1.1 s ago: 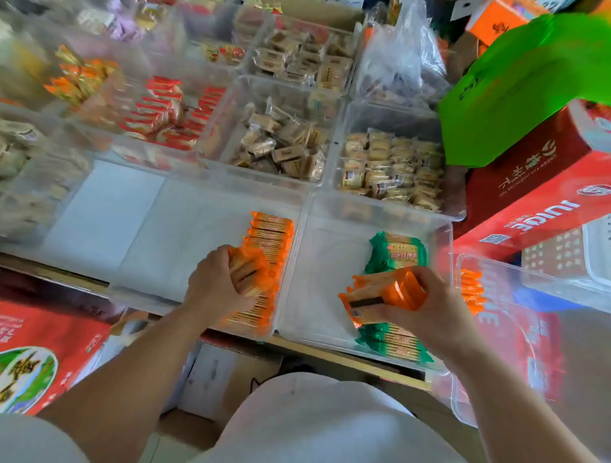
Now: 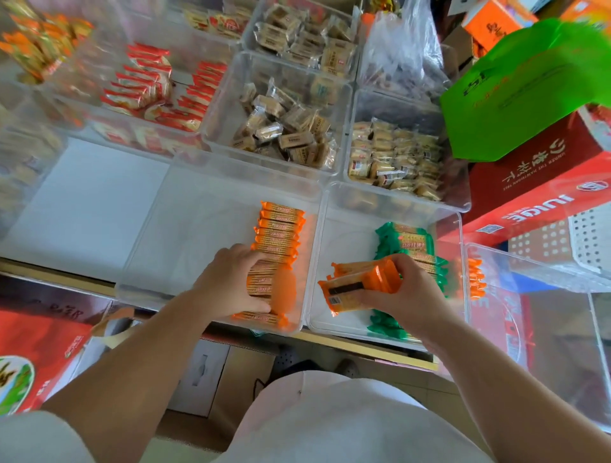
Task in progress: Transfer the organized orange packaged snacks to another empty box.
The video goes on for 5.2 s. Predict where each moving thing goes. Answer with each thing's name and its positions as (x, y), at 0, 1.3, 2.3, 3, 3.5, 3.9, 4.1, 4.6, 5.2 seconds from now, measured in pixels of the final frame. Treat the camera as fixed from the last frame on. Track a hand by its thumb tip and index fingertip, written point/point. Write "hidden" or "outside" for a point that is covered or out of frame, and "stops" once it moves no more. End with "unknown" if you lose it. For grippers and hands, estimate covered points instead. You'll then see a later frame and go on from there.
bunch of orange snack packets: (360, 284) (275, 248) (277, 247) (278, 249) (284, 250) hidden hidden hidden hidden
bunch of orange snack packets: (475, 278) (475, 278) (475, 278) (475, 278) (475, 278) (475, 278) (475, 278) (470, 285) (475, 296)
left hand: (278, 311)/(269, 257) (271, 271)/(243, 226) (282, 258)/(263, 227) (275, 236)/(275, 236) (286, 242)/(271, 237) (335, 238)/(314, 223) (416, 261)/(394, 234) (483, 304)/(471, 261) (478, 307)/(470, 263)
right hand: (351, 293)/(374, 266) (272, 262)/(284, 221) (283, 261)/(291, 226) (290, 260)/(295, 232) (299, 260)/(298, 225) (417, 243)/(414, 226) (487, 264)/(482, 256) (470, 303)/(472, 264) (478, 321)/(472, 283)

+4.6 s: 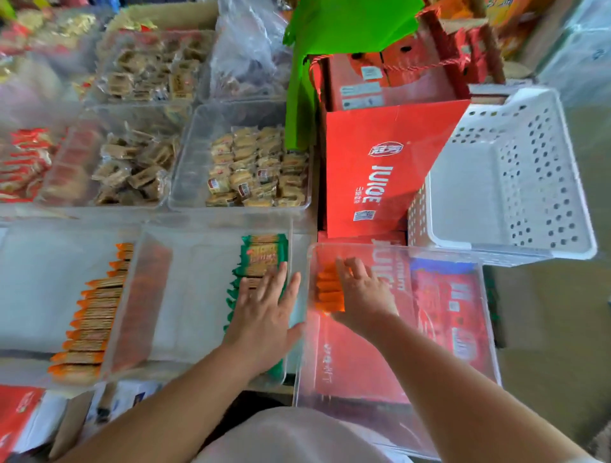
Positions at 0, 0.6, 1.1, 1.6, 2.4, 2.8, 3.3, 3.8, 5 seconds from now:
bunch of orange snack packets: (331, 289) (334, 303) (299, 295) (114, 290) (105, 253) (112, 253) (108, 252) (118, 258) (117, 258)
left hand: (307, 318)/(295, 268) (309, 321)/(295, 270) (299, 342)/(284, 261) (113, 338)/(117, 276) (89, 273)/(98, 231) (96, 269)/(100, 231) (90, 283)/(101, 247) (108, 274)/(105, 233) (94, 249)/(116, 252)
right hand: (333, 311)/(336, 263) (336, 332)/(336, 286) (300, 339)/(298, 268) (100, 327)/(117, 249) (115, 284)/(132, 240) (112, 289)/(128, 240) (118, 292)/(128, 242) stops

